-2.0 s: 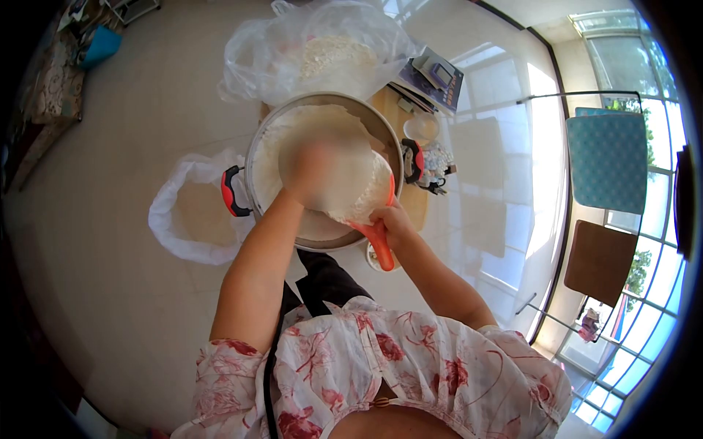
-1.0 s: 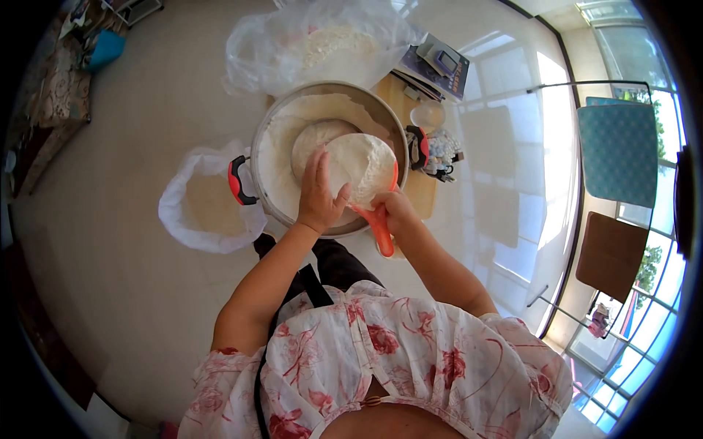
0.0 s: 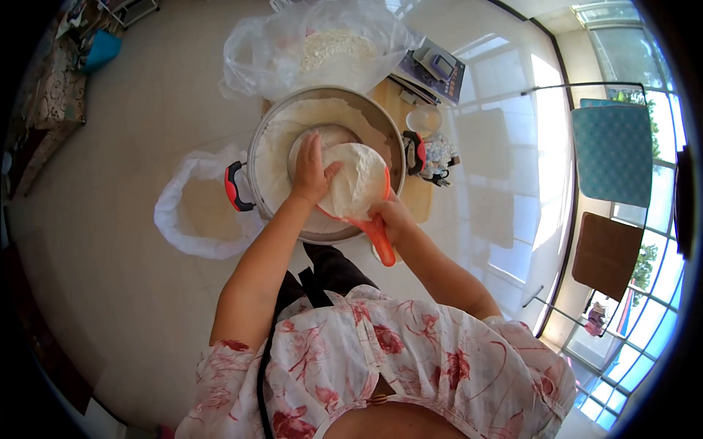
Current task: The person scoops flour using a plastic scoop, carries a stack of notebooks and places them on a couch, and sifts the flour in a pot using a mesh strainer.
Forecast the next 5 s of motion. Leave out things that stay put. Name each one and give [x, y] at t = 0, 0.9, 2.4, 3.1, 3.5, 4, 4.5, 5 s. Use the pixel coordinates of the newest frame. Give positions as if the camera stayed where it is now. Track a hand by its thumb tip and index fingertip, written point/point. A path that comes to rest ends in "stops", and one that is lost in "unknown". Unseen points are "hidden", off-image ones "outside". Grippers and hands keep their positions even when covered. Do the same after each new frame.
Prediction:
left hand: [342, 163]/[319, 134] [384, 168]/[386, 155] [353, 149]/[353, 143] [341, 149]/[340, 144] [379, 186]/[377, 159] [384, 193]/[380, 158] [368, 179]/[373, 155] [354, 161]/[358, 142]
right hand: [371, 215]/[366, 175] [367, 217]/[365, 186] [382, 218]/[380, 184] [385, 217]/[382, 181] [378, 212]/[377, 182] [377, 212]/[374, 184] [380, 214]/[374, 181] [384, 215]/[380, 179]

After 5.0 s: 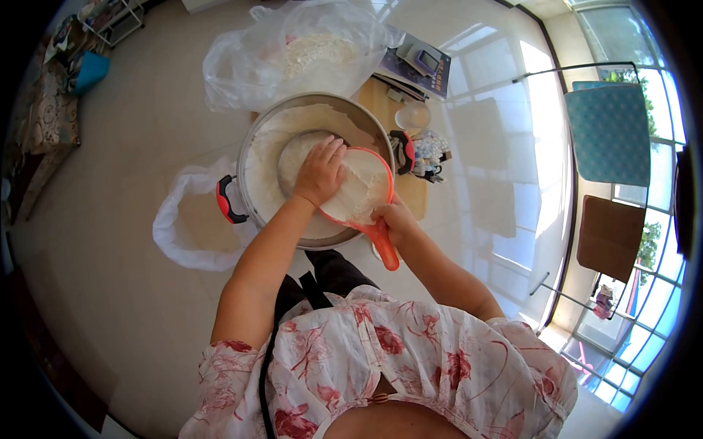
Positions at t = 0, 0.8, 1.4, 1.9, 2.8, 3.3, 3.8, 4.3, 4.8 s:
red plastic scoop: [356, 191] [359, 198] [360, 197] [340, 186] [334, 175] [294, 174] [259, 175] [213, 185] [211, 190]
round metal mesh strainer: [315, 168] [315, 168] [315, 168] [315, 168] [315, 168] [315, 168] [315, 168] [315, 169] [324, 155]
left hand: [341, 166]/[344, 147] [325, 153]/[322, 151] [327, 147]/[316, 145] [289, 156]/[321, 155] [303, 194]/[314, 193] [323, 227]/[316, 212] [275, 239]/[269, 249] [224, 254]/[233, 244] [224, 258]/[234, 245]
right hand: [375, 218]/[368, 182] [380, 228]/[374, 195] [380, 229]/[375, 193] [366, 221]/[354, 188] [354, 210]/[349, 174] [312, 209]/[314, 174] [356, 187]/[360, 174] [352, 172]/[355, 169] [366, 169]/[363, 166]

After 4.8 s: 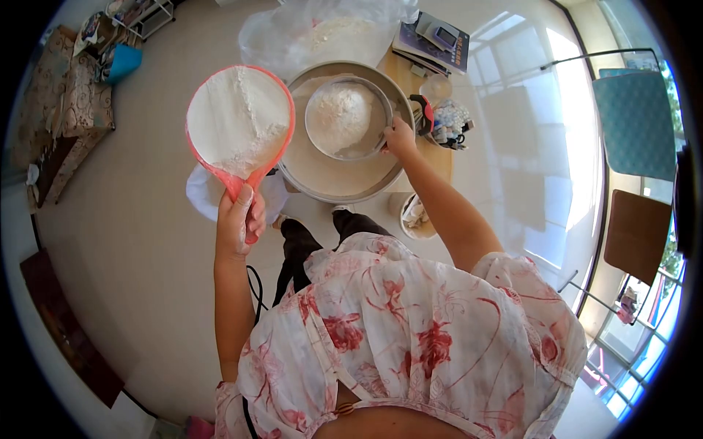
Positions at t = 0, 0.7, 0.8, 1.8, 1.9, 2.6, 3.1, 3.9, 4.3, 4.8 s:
red plastic scoop: [241, 125] [246, 125] [248, 124] [256, 119] [258, 119] [266, 117] [269, 121] [268, 124] [265, 103] [274, 78]
round metal mesh strainer: [348, 117] [337, 135] [341, 132] [335, 132] [343, 123] [348, 123] [342, 139] [345, 133] [354, 133] [354, 149]
left hand: [246, 184]/[257, 177] [250, 183]/[264, 181] [252, 181]/[267, 178] [259, 179]/[273, 174] [260, 178]/[275, 174] [267, 179]/[278, 182] [271, 183]/[280, 186] [270, 186]/[278, 196] [281, 168]/[281, 164] [305, 143]/[299, 116]
right hand: [387, 130]/[384, 128] [374, 151]/[370, 145] [379, 148]/[374, 141] [376, 141]/[373, 138] [377, 140]/[374, 137] [385, 140]/[382, 138] [380, 138]/[380, 140] [388, 132]/[385, 131] [391, 104]/[386, 102] [360, 96]/[354, 95]

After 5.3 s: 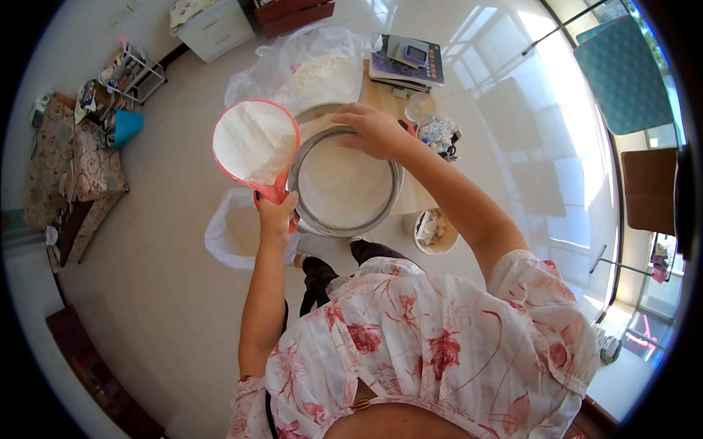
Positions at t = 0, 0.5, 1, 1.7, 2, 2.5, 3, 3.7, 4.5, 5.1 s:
red plastic scoop: [256, 146] [249, 150] [244, 160] [257, 165] [259, 170] [269, 188] [309, 176] [325, 171] [344, 179] [314, 195]
round metal mesh strainer: [345, 181] [338, 178] [348, 176] [347, 168] [355, 169] [395, 217] [466, 252] [463, 258] [483, 248] [448, 205]
left hand: [297, 197]/[290, 171] [295, 195]/[283, 172] [286, 206]/[275, 189] [296, 219]/[290, 216] [291, 228]/[285, 225] [284, 246]/[282, 234] [313, 237]/[313, 223] [330, 232]/[330, 218] [345, 240]/[343, 227] [325, 258]/[320, 243]
right hand: [344, 143]/[338, 124] [379, 187]/[385, 166] [388, 178]/[388, 163] [383, 175]/[383, 158] [390, 185]/[392, 166] [423, 244]/[428, 225] [484, 267]/[490, 259] [481, 261]/[482, 260] [490, 269]/[498, 263] [466, 220]/[472, 209]

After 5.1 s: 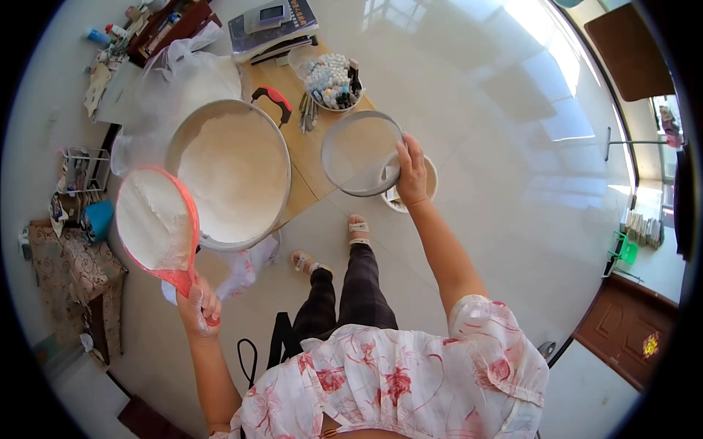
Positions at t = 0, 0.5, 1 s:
red plastic scoop: [158, 225] [154, 236] [141, 253]
round metal mesh strainer: [364, 154] [381, 159] [373, 177]
left hand: [192, 286]/[196, 269] [189, 299]/[192, 278] [174, 314]/[179, 292]
right hand: [401, 161]/[398, 144] [411, 163]/[415, 145] [397, 192]/[402, 187]

